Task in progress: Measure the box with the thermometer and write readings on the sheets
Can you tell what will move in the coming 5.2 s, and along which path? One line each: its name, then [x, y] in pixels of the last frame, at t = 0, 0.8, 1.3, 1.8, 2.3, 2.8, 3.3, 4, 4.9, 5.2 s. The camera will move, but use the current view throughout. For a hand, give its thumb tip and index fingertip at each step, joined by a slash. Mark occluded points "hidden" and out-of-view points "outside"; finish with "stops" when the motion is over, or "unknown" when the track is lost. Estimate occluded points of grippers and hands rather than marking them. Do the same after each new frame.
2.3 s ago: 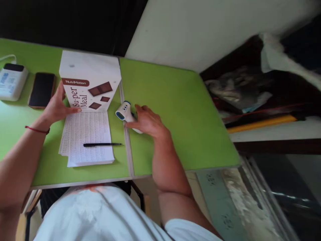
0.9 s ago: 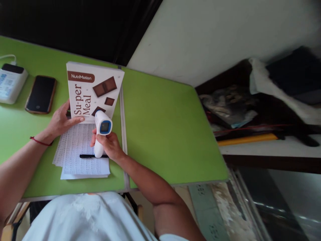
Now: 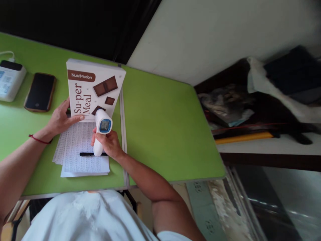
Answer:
white Super Meal box: [95, 91] [94, 90] [92, 85] [87, 86] [91, 91] stops
white and blue infrared thermometer: [102, 129] [102, 129] [126, 121] [116, 121] [115, 125] stops
black pen: [95, 154] [95, 154] [95, 154] [95, 154] [95, 154] [106, 144] [95, 141] [129, 150] [124, 150] [125, 150]
left hand: [85, 116]/[77, 100] [85, 117]/[78, 100] [82, 110]/[71, 91] [78, 110]/[70, 95] [77, 113]/[64, 116] [95, 158]/[93, 156] [95, 153]/[96, 158] [100, 164]/[104, 147] stops
right hand: [94, 134]/[94, 137] [94, 134]/[94, 136] [118, 132]/[122, 122] [114, 131]/[117, 122] [115, 135]/[116, 134] [125, 145]/[124, 150] [117, 146]/[115, 150] [111, 146]/[113, 146] [108, 145]/[110, 149] [108, 146]/[110, 149]

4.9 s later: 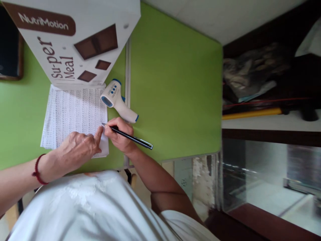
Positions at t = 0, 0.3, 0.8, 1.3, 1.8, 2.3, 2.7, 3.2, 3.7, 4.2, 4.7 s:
black pen: [128, 136] [129, 136] [129, 136] [130, 136] [130, 137] [132, 136] [136, 135] [132, 135] [134, 135] [135, 142] [126, 120]
left hand: [95, 146]/[99, 128] [96, 145]/[98, 129] [96, 145]/[100, 128] [96, 145]/[101, 128] [96, 145]/[101, 128] [96, 145]/[101, 129] [96, 146]/[100, 129] [96, 145]/[99, 129] [97, 145]/[99, 128] [96, 145]/[98, 134] [90, 155]/[98, 134]
right hand: [105, 126]/[108, 130] [105, 127]/[108, 130] [106, 126]/[109, 130] [106, 126]/[110, 130] [107, 126]/[111, 131] [109, 125]/[113, 130] [110, 125]/[113, 130] [108, 124]/[112, 130] [110, 124]/[113, 130] [115, 126]/[114, 126] [112, 113]/[118, 108]

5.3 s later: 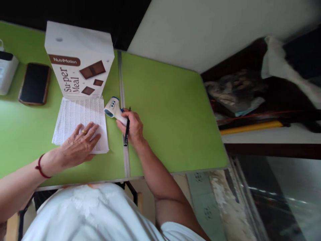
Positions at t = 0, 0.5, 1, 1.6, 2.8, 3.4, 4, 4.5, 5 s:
white Super Meal box: [80, 64] [80, 64] [67, 51] [75, 74] hidden [78, 75] stops
white and blue infrared thermometer: [115, 111] [116, 107] [116, 107] [116, 107] [116, 107] [116, 107] [116, 107] [119, 101] [88, 115]
black pen: [127, 127] [108, 159] [107, 162] [126, 141] [89, 142] [87, 142] [84, 144] [81, 144] [81, 144]
left hand: [91, 154]/[98, 138] [70, 89]/[53, 83] [63, 79]/[61, 69] [66, 92]/[66, 88] unknown
right hand: [118, 121]/[121, 117] [91, 158]/[92, 154] [92, 156]/[89, 157] [112, 127]/[107, 123] [104, 135]/[101, 131] [96, 142]/[100, 139] [96, 147]/[97, 143] [116, 112]/[120, 106] [84, 124]/[87, 124]

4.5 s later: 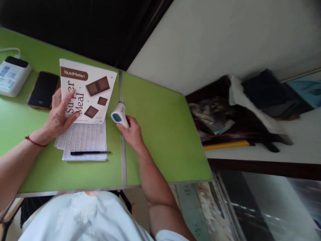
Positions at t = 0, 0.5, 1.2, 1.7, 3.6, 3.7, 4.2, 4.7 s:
white and blue infrared thermometer: [121, 116] [96, 127] [95, 125] [96, 125] [124, 121] stops
black pen: [90, 153] [90, 153] [90, 153] [90, 153] [121, 134] [133, 138] [125, 142] [124, 141]
left hand: [79, 117]/[74, 91] [79, 117]/[64, 86] [80, 117]/[65, 86] [80, 116]/[64, 85] [84, 118]/[73, 98] [83, 119]/[73, 102] [82, 124]/[73, 98] [80, 124]/[72, 98]
right hand: [116, 124]/[119, 119] [89, 134]/[90, 133] [87, 131]/[87, 132] [85, 132]/[87, 130] [112, 142]/[111, 143] [114, 137]/[114, 136] [110, 135]/[112, 136] [108, 136]/[109, 138]

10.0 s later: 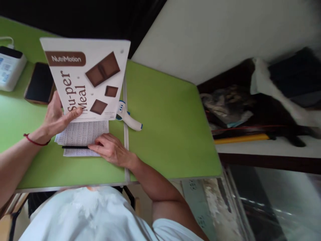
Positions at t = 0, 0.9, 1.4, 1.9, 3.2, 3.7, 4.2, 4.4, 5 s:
white Super Meal box: [86, 79] [92, 89] [94, 92] [95, 92] [93, 91] [86, 78] [84, 80] stops
white and blue infrared thermometer: [127, 117] [113, 129] [104, 128] [104, 128] [132, 108] [126, 113] [130, 115] stops
black pen: [81, 147] [82, 147] [82, 147] [82, 147] [82, 147] [82, 147] [85, 146] [146, 124] [131, 131]
left hand: [85, 112]/[71, 94] [85, 114]/[79, 97] [86, 122]/[79, 98] [86, 123]/[80, 97] [86, 118]/[77, 98] [83, 107]/[68, 89] unknown
right hand: [94, 149]/[88, 147] [108, 140]/[103, 134] [96, 138]/[96, 137] [96, 139]/[97, 138] [122, 120]/[127, 113] [119, 121]/[123, 113] [95, 146]/[98, 147] [120, 131]/[121, 132] [113, 128]/[115, 128]

